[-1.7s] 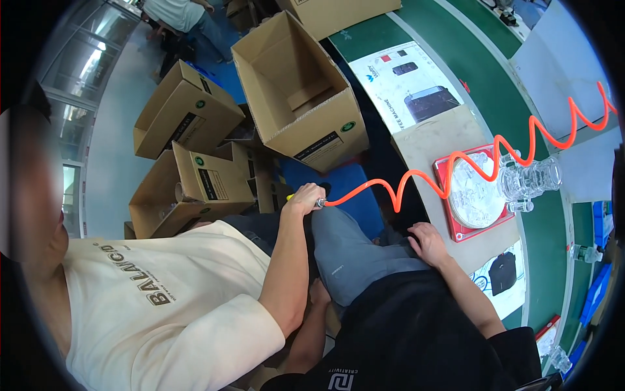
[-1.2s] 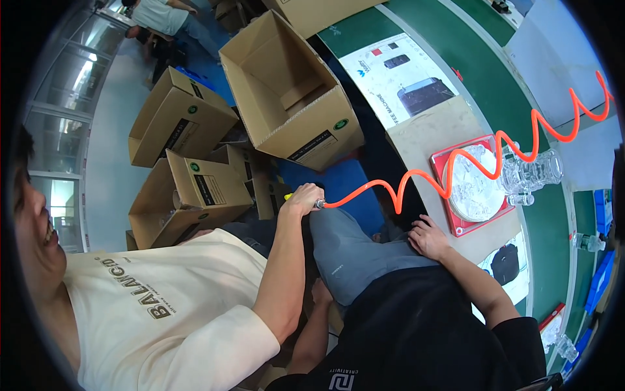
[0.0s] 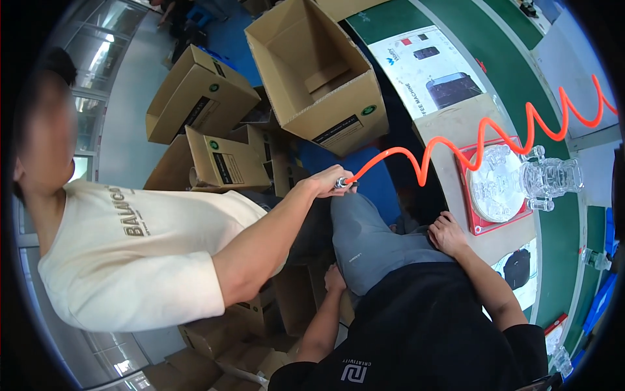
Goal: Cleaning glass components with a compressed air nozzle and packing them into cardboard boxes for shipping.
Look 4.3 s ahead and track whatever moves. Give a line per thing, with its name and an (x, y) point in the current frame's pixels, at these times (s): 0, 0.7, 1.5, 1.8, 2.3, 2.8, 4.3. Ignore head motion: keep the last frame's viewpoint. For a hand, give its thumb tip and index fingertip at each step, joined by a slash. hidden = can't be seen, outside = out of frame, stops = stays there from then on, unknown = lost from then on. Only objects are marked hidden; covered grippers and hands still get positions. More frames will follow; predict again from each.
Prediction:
left hand: (346, 268)/(341, 264) (345, 269)/(341, 265) (334, 239)/(318, 226) (335, 252)/(336, 255) (338, 276)/(334, 277) (326, 246)/(329, 247) (335, 258)/(336, 262)

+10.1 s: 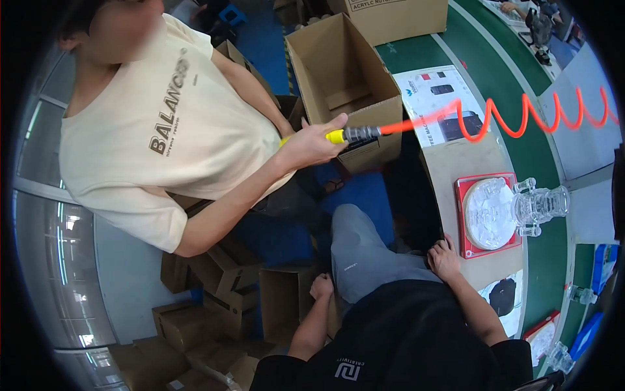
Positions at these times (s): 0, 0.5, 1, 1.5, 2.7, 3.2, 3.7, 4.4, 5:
yellow air nozzle with orange coiled hose: (327, 138) (327, 138) (327, 138) (327, 138) (420, 211) (386, 259) (504, 305) (539, 242) (410, 119)
clear nutcracker figurine on red base: (508, 210) (508, 210) (508, 210) (508, 210) (508, 210) (508, 210) (507, 218) (454, 163) (298, 19)
left hand: (328, 272)/(327, 276) (328, 276)/(328, 278) (328, 277)/(328, 278) (383, 187)/(400, 181) (367, 247)/(372, 224) (436, 275)/(441, 239) (536, 224)/(552, 166) (481, 137)/(436, 45) (170, 3)/(181, 4)
right hand: (429, 255)/(432, 253) (430, 258)/(433, 255) (430, 257)/(433, 255) (424, 257)/(425, 249) (473, 206)/(468, 189) (443, 265)/(468, 215) (516, 309)/(521, 308) (546, 221)/(548, 223) (399, 84)/(402, 82)

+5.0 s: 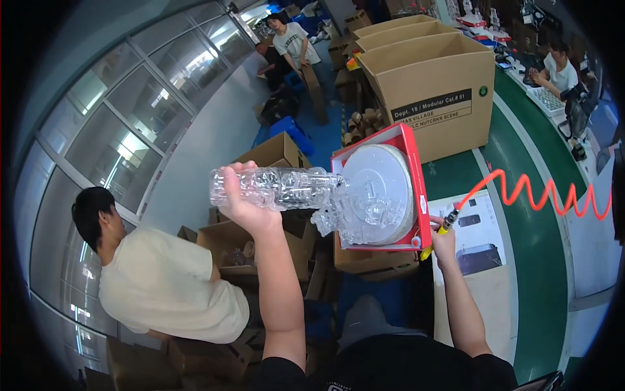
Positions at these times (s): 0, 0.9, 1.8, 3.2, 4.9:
yellow air nozzle with orange coiled hose: (436, 238) (430, 256) (429, 254) (473, 310) (442, 299)
clear nutcracker figurine on red base: (332, 193) (346, 177) (381, 198) (383, 210) (383, 210)
left hand: (221, 173)/(230, 168) (301, 152)/(295, 150) (372, 171)/(360, 168) (381, 152)/(380, 146) (440, 303)/(451, 274)
right hand: (422, 227)/(427, 221) (415, 249)/(426, 244) (415, 250)/(428, 241) (478, 299)/(479, 294) unknown

